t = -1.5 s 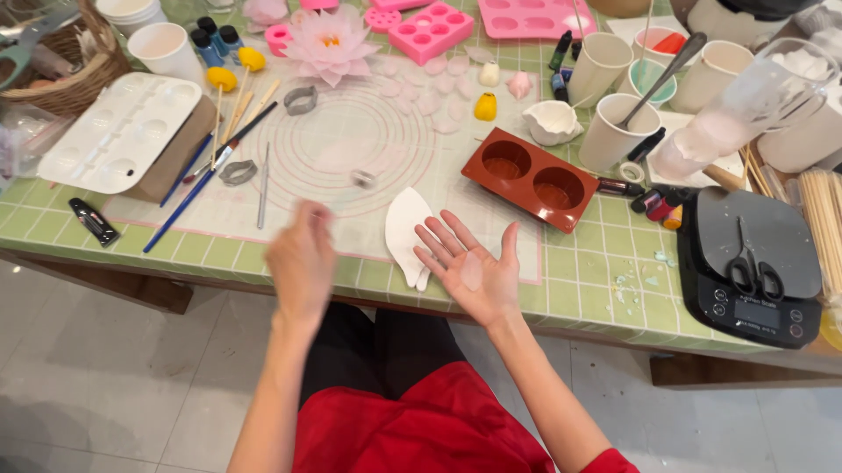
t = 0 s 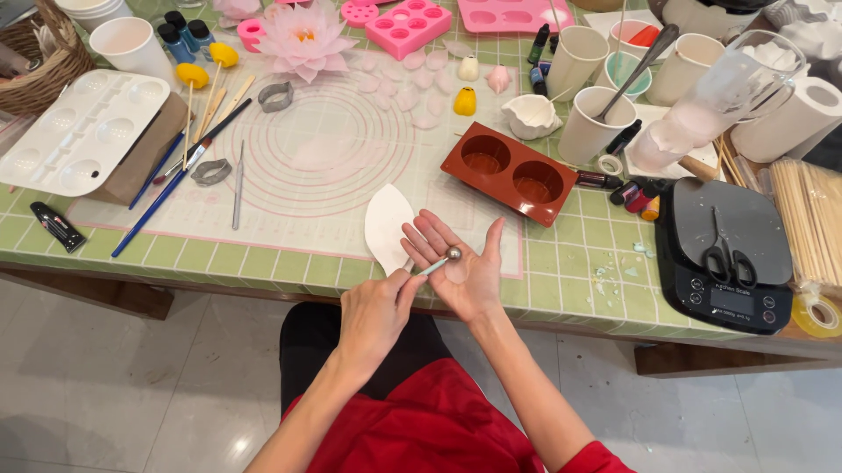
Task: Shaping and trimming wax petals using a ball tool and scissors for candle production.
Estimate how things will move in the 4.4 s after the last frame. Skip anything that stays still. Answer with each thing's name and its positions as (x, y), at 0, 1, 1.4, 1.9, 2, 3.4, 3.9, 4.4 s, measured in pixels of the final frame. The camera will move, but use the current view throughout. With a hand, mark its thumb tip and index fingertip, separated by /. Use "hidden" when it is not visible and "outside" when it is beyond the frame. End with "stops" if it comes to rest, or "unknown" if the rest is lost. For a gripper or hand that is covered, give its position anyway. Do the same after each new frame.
teal ball tool with metal ends: (421, 273) (423, 256) (420, 266) (423, 271) (430, 280) (441, 292) stops
pale pink wax petal: (455, 271) (461, 263) (467, 262) (469, 256) (474, 263) stops
left hand: (421, 279)/(404, 290) (413, 267)/(416, 285) (417, 273)/(407, 270) (419, 280)/(411, 273) (426, 291)/(416, 273) (442, 301)/(431, 310) (439, 291)/(430, 286) (442, 292)/(436, 288)
right hand: (509, 216)/(423, 215) (522, 207)/(427, 199) (540, 206)/(438, 192) (533, 206)/(435, 199) (537, 203)/(438, 195) (534, 201)/(436, 194) (528, 201)/(434, 194) (524, 209)/(416, 215)

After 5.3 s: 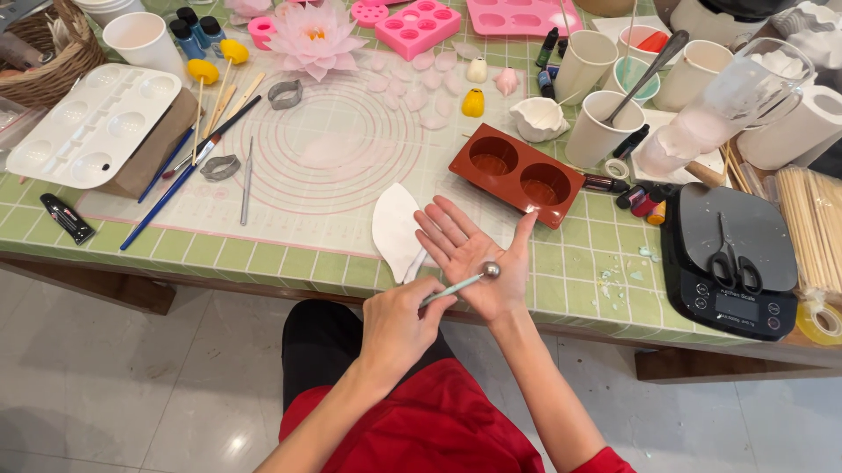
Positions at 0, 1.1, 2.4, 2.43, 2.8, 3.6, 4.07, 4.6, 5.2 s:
teal ball tool with metal ends: (449, 290) (327, 234) stops
pale pink wax petal: (488, 267) (457, 255) (414, 251) (413, 253) (408, 254) (404, 263) (401, 264) (397, 260) (399, 251)
left hand: (454, 297)/(439, 294) (367, 227)/(359, 211) (401, 247)/(398, 244) (399, 247)/(396, 243) (400, 248)/(396, 244) (395, 257)/(396, 252) (390, 255)/(390, 254) (381, 249)/(384, 244) (397, 253)/(393, 257)
right hand: (543, 209)/(437, 200) (513, 203)/(430, 184) (428, 241)/(416, 237) (428, 240)/(415, 237) (416, 246)/(408, 239) (410, 262)/(400, 259) (410, 260)/(397, 256) (410, 264)/(397, 256) (410, 257)/(409, 232)

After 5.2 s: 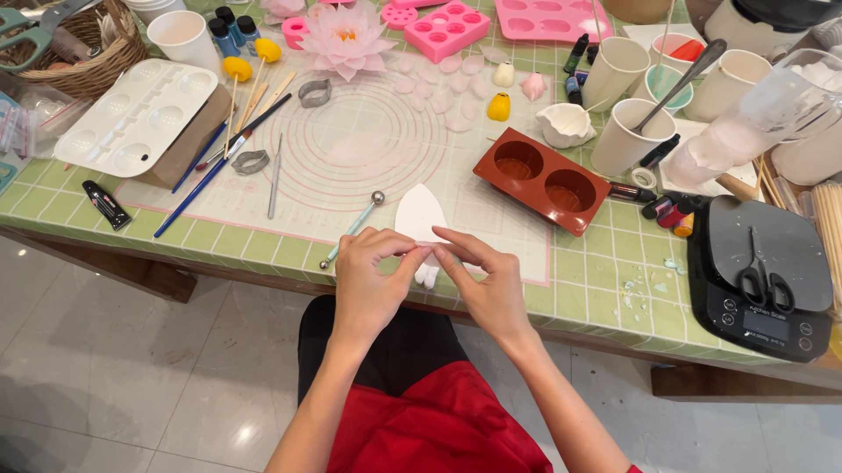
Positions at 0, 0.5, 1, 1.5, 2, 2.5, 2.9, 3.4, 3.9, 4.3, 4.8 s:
pale pink wax petal: (428, 248) (434, 251) (425, 222) (378, 101) hidden hidden hidden hidden hidden hidden hidden
pale pink wax petal: hidden hidden hidden hidden hidden hidden hidden (377, 130) (360, 122) (397, 224) (420, 254)
white petal veiner top half: (421, 226) (421, 226) (421, 226) (421, 226) (421, 226) (421, 226) (421, 226) (421, 226) (424, 237) (426, 218) (433, 242)
left hand: (425, 250)/(421, 254) (427, 255)/(421, 257) (413, 228)/(410, 226) (379, 101)/(371, 109) (369, 133)/(382, 127) (370, 134)/(387, 126) (373, 134)/(381, 126) (379, 132)/(380, 129) (365, 106)/(363, 101) (396, 216)/(392, 200) (416, 242)/(407, 218)
right hand: (438, 254)/(437, 230) (447, 252)/(438, 242) (452, 228)/(442, 216) (460, 240)/(459, 232) (459, 238)/(456, 231) (458, 239)/(455, 232) (457, 238)/(454, 232) (453, 240)/(451, 234) (425, 298)/(424, 263) (458, 208)/(456, 216) (455, 257)/(450, 249)

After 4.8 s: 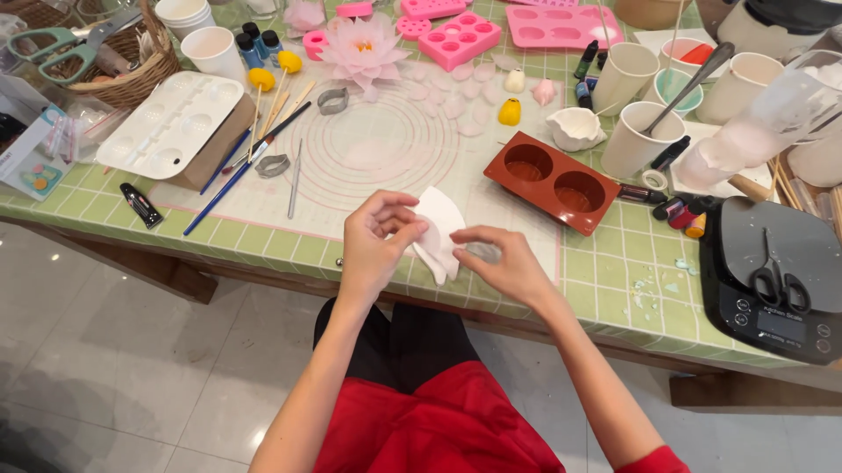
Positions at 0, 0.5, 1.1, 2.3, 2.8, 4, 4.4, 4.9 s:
pale pink wax petal: (428, 236) (482, 237) (526, 236) (535, 232) (536, 237) (537, 236) (475, 236) (437, 245)
white petal veiner top half: (441, 226) (443, 223) (443, 223) (443, 223) (443, 223) (443, 223) (443, 223) (445, 203)
left hand: (424, 225)/(415, 202) (478, 231)/(467, 210) (523, 228)/(513, 207) (526, 225)/(515, 202) (530, 229)/(523, 207) (532, 229)/(522, 205) (464, 223)/(452, 200) (433, 243)/(426, 215)
right hand: (461, 241)/(457, 234) (484, 250)/(468, 251) (533, 257)/(516, 251) (546, 255)/(530, 256) (537, 259)/(539, 249) (620, 252)/(632, 208) (502, 257)/(501, 238) (473, 214)/(475, 212)

